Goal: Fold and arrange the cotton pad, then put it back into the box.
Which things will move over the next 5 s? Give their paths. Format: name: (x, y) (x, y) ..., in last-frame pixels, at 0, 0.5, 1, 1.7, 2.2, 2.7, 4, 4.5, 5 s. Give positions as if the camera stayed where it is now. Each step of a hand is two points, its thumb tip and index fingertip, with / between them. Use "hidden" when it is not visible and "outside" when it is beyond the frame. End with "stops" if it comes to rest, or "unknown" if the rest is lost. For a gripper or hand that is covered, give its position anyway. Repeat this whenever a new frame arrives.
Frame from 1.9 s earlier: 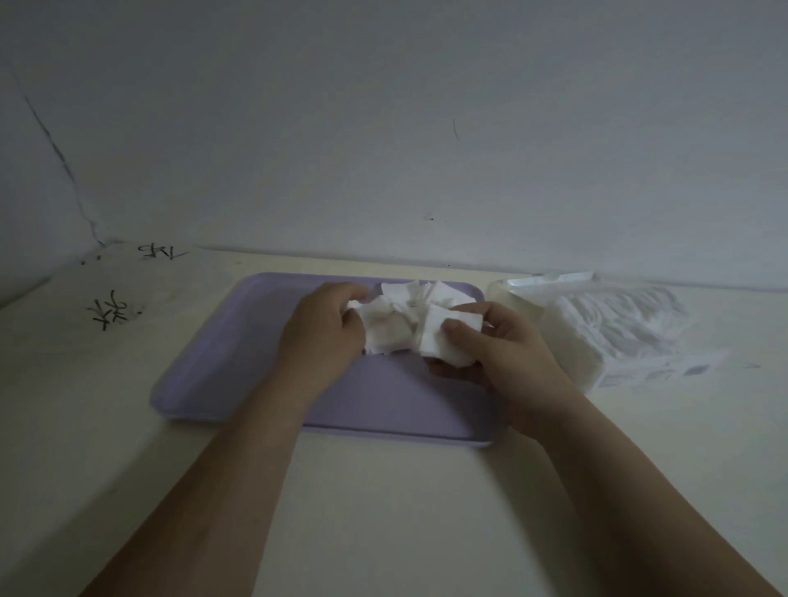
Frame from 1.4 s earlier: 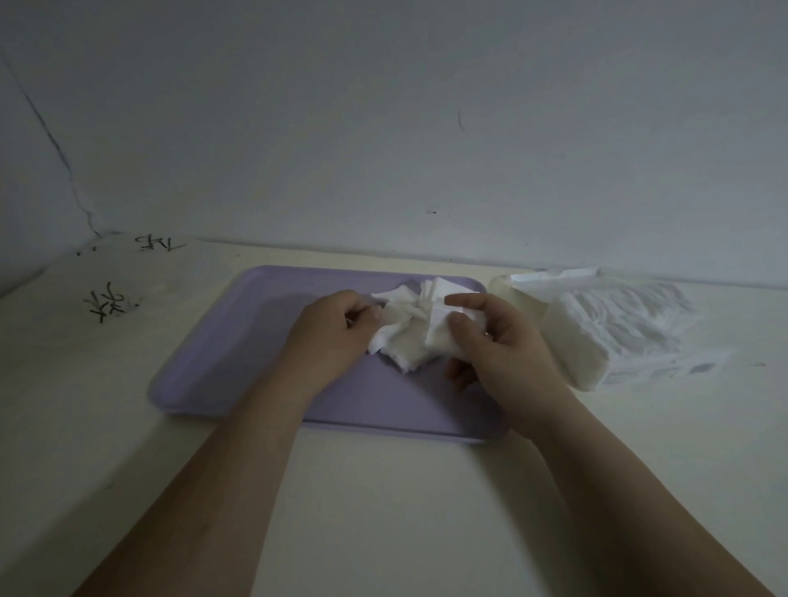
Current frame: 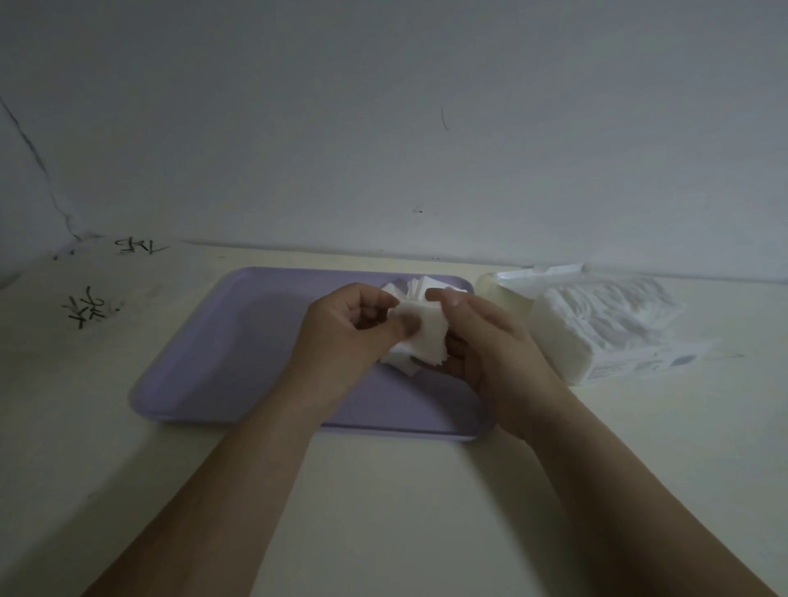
stack of white cotton pads: (424, 331) (426, 323) (427, 312) (427, 326) (432, 327) (432, 332) (431, 325) (433, 329) (431, 335)
left hand: (410, 323)/(399, 314) (408, 311)/(415, 311) (383, 311)/(403, 315) (398, 319)/(421, 316) (405, 319)/(422, 321) (420, 323)/(426, 322) (408, 325)/(413, 318) (415, 327)/(422, 321) (452, 370)/(432, 289)
right hand: (441, 305)/(418, 303) (440, 321)/(442, 303) (457, 307)/(463, 308) (448, 314)/(453, 312) (447, 311)/(448, 298) (445, 315)/(447, 306) (427, 331)/(427, 335) (450, 325)/(439, 285) (435, 325)/(449, 292)

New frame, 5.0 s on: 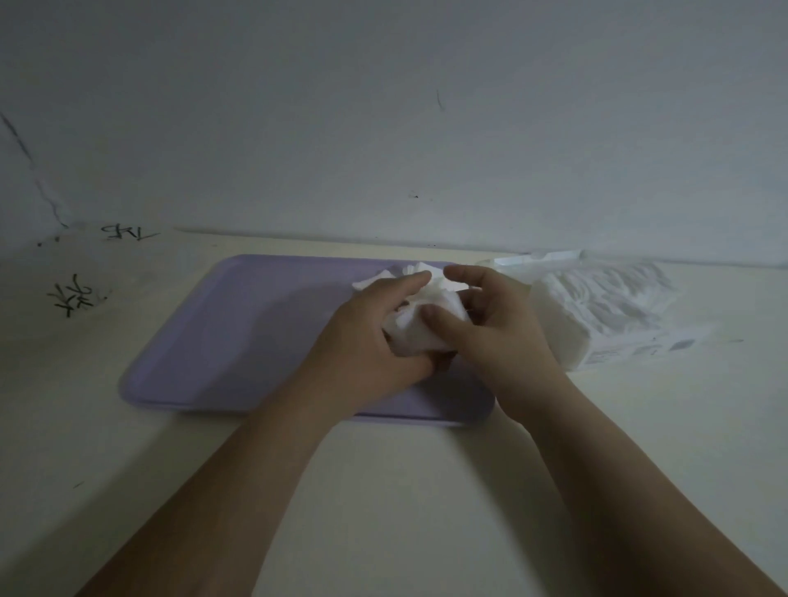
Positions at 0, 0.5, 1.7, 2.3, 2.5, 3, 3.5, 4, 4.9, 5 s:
stack of white cotton pads: (426, 320) (423, 318) (443, 300) (456, 307) (454, 303) (436, 312) (442, 297) (423, 310) (422, 321) (422, 321)
white cotton pad: hidden hidden (407, 296) (408, 318) (420, 329) (414, 322) (378, 290) (418, 311) hidden hidden
left hand: (448, 356)/(428, 273) (425, 342)/(435, 284) (406, 314)/(394, 271) (395, 323)/(408, 304) (410, 332)/(415, 312) (407, 321)/(417, 303) (376, 293)/(376, 284) (411, 315)/(403, 301) (417, 354)/(409, 319) (423, 356)/(412, 325)
right hand: (431, 310)/(444, 277) (418, 315)/(409, 324) (448, 311)/(443, 302) (452, 311)/(442, 302) (445, 316)/(438, 301) (441, 317)/(420, 312) (457, 298)/(440, 292) (438, 309)/(429, 297) (441, 355)/(429, 292) (434, 355)/(433, 292)

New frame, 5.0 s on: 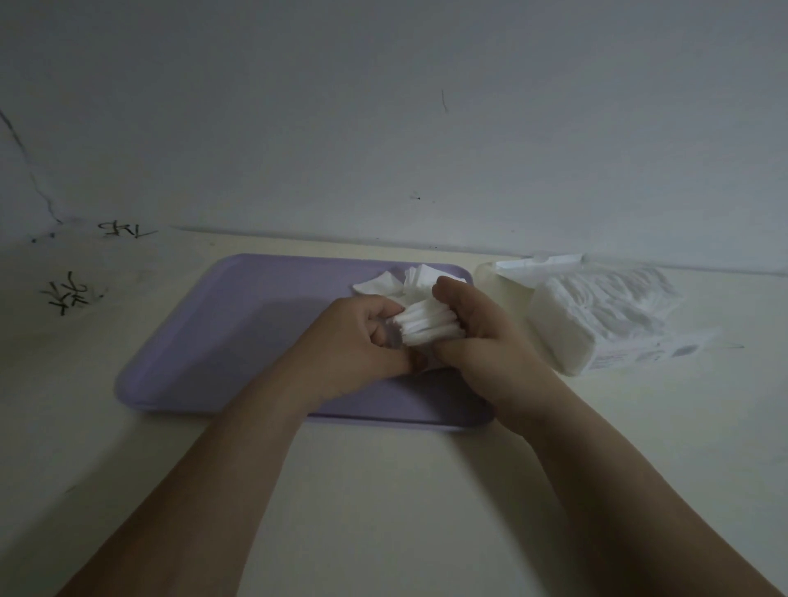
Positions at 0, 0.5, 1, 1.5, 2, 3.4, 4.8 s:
stack of white cotton pads: (425, 324) (425, 327) (451, 305) (448, 308) (445, 314) (422, 321) (456, 306)
white cotton pad: (377, 284) (377, 284) (385, 286) (374, 275) (394, 304) (415, 329) hidden
left hand: (426, 359)/(416, 327) (411, 354)/(421, 321) (384, 287)/(363, 271) (372, 295)/(360, 270) (397, 311)/(403, 313) (407, 328)/(396, 319) (356, 306)/(367, 288)
right hand: (437, 358)/(436, 294) (423, 367)/(429, 286) (448, 308)/(473, 276) (446, 305)/(471, 277) (435, 312)/(462, 279) (440, 330)/(442, 284) (452, 317)/(475, 269)

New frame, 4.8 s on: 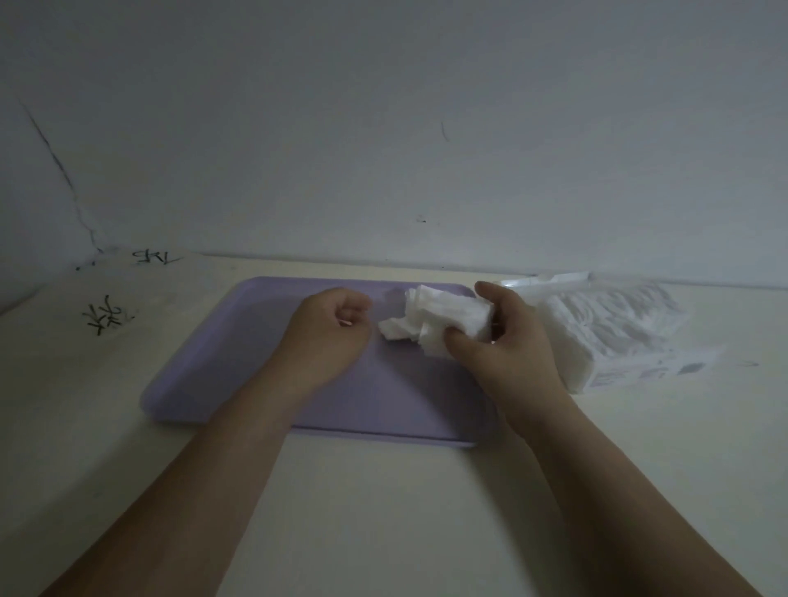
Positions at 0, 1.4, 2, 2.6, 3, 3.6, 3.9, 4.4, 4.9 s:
stack of white cotton pads: (456, 325) (446, 327) (437, 322) (431, 322) (430, 324) (446, 316) (444, 317) (446, 318) (433, 321)
small bunch of white cotton pads: (421, 299) (364, 303) (384, 309) (375, 307) stops
white cotton pad: (398, 329) (388, 314) (415, 357) (415, 354) (420, 357) (425, 376) (415, 369) (398, 331) (414, 339)
left hand: (361, 325)/(372, 308) (350, 290)/(359, 268) (402, 339)/(398, 332) (401, 330)/(401, 333) (399, 334)/(395, 331) (411, 368)/(403, 368) (405, 362)/(400, 361) (392, 329)/(380, 331) (406, 339)/(403, 301)
right hand: (452, 335)/(473, 289) (442, 330)/(471, 285) (429, 340)/(451, 295) (435, 334)/(442, 303) (425, 329)/(436, 302) (459, 313)/(452, 304) (458, 311)/(456, 303) (451, 309)/(453, 301) (444, 315)/(450, 301)

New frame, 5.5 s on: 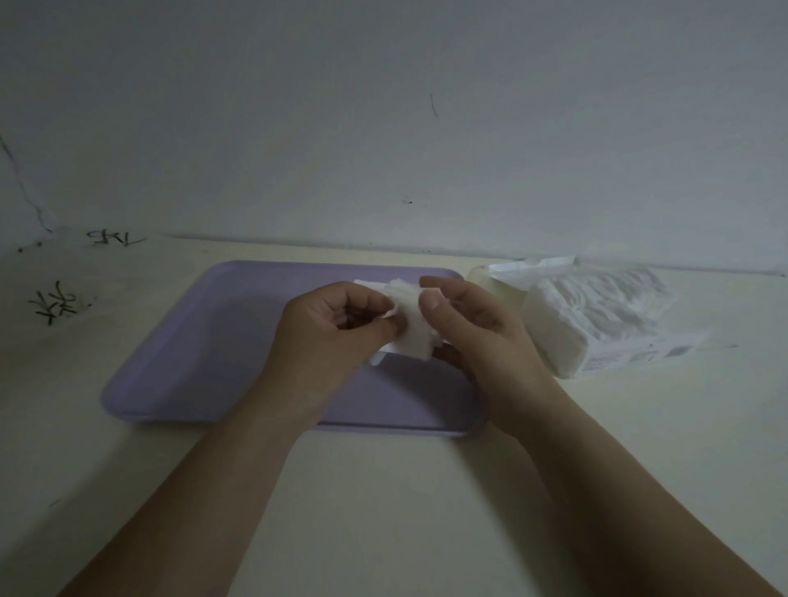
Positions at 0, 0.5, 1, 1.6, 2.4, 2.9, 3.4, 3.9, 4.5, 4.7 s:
stack of white cotton pads: (411, 318) (434, 307) (431, 304) (415, 323) (403, 330) (400, 338) (412, 328) (468, 294) (485, 288) (478, 292)
white cotton pad: hidden hidden hidden hidden hidden hidden hidden hidden (432, 332) (399, 320)
left hand: (401, 322)/(390, 313) (397, 342)/(391, 303) (398, 330)/(397, 325) (393, 323)/(392, 317) (397, 366)/(392, 337) (415, 374)/(409, 343) (420, 360)/(410, 332) (399, 290)/(415, 270) (437, 325)/(420, 321) (406, 312)/(396, 304)
right hand: (423, 303)/(420, 288) (436, 305)/(447, 284) (430, 309)/(440, 285) (426, 333)/(424, 298) (410, 357)/(417, 290) (414, 319)/(413, 290) (400, 385)/(413, 292) (460, 291)/(507, 236) (482, 281)/(528, 249) (468, 286)/(513, 253)

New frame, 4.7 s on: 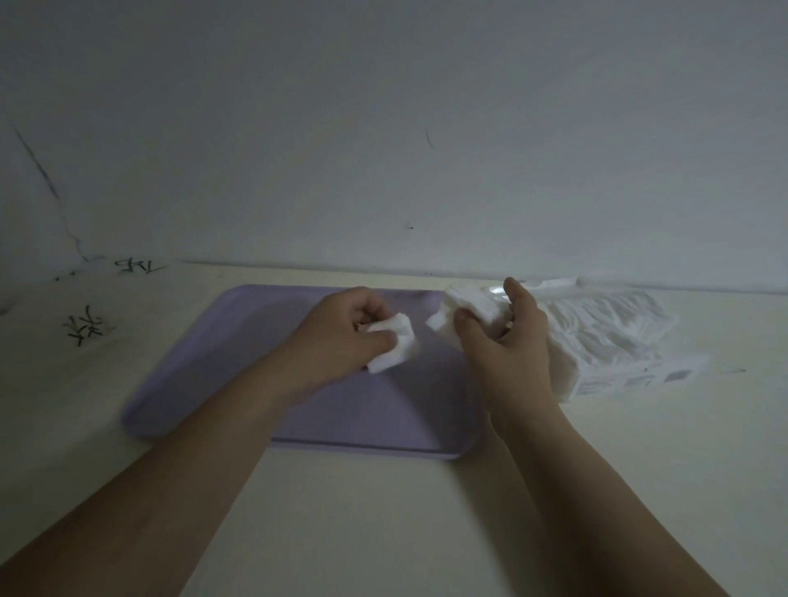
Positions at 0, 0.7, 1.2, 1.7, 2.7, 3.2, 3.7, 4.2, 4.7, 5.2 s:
stack of white cotton pads: (469, 315) (407, 342) (396, 349) (395, 361) (414, 345) (422, 336) (413, 331) (433, 329) (466, 312) (449, 319)
small bunch of white cotton pads: (347, 319) (347, 319) (347, 319) (347, 319) (346, 328) (338, 333) (386, 363) (374, 357) (399, 358) (394, 355)
white cotton pad: (392, 342) (391, 365) hidden hidden hidden hidden hidden hidden hidden hidden
left hand: (398, 335)/(389, 327) (393, 370)/(373, 347) (390, 375)/(365, 337) (402, 395)/(388, 368) (347, 343)/(338, 331) (345, 345)/(333, 330) (381, 371)/(382, 347) (366, 361)/(338, 330) (397, 358)/(383, 350) (409, 370)/(381, 356)
right hand: (458, 310)/(504, 277) (417, 359)/(425, 315) (393, 384)/(411, 314) (418, 408)/(402, 311) (413, 356)/(439, 297) (419, 346)/(449, 294) (401, 363)/(432, 300) (428, 338)/(455, 294) (460, 321)/(499, 275) (454, 319)/(484, 288)

